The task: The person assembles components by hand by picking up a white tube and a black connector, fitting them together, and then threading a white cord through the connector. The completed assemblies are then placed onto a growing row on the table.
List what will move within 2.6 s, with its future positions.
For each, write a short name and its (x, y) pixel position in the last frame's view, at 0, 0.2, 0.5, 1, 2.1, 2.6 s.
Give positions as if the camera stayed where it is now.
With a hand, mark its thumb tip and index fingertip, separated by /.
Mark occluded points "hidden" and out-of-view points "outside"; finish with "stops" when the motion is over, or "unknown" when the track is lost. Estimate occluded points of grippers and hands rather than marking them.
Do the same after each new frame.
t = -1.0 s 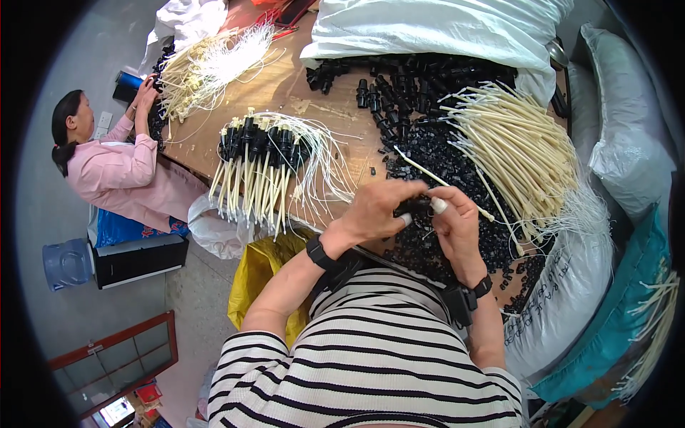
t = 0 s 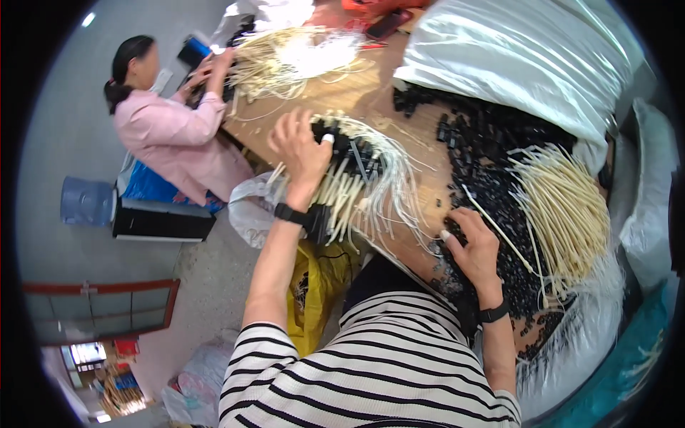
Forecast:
white tube with cord: (500, 232) (486, 213) (492, 217) (473, 239) (466, 226) (463, 236)
black connector: hidden hidden (453, 173) (447, 220) (449, 227) (450, 231)
left hand: (325, 134)/(319, 116) (414, 165)/(427, 150) (448, 171)/(459, 165) (445, 220)/(464, 212) (436, 227)/(454, 220) (445, 239)/(461, 222)
right hand: (455, 229)/(461, 212) (493, 231)/(498, 225) (511, 243)/(513, 242) (482, 247)/(484, 242) (468, 237)/(470, 233) (462, 244)/(462, 233)

